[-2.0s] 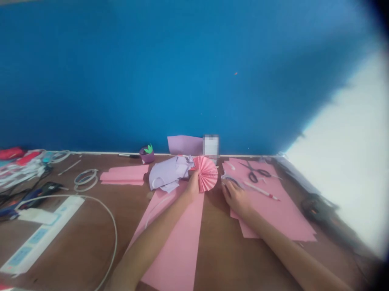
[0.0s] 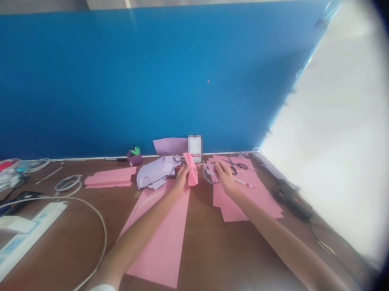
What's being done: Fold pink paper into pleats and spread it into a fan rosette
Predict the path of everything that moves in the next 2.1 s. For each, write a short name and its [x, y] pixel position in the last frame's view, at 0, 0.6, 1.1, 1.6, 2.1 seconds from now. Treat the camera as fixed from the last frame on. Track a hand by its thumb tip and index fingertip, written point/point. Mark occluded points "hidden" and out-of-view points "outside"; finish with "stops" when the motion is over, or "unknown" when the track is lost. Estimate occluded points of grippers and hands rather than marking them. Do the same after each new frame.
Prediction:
pink pleated paper rosette: [191, 169] [192, 169] [187, 161] [191, 163] [188, 162]
left hand: [191, 166]/[190, 169] [191, 166]/[191, 168] [183, 157]/[192, 154] [187, 158]/[197, 157] [184, 158]/[192, 156]
right hand: [217, 163]/[212, 164] [217, 163]/[218, 164] [209, 172]/[211, 171] [211, 170]/[211, 169] [209, 168]/[210, 169]

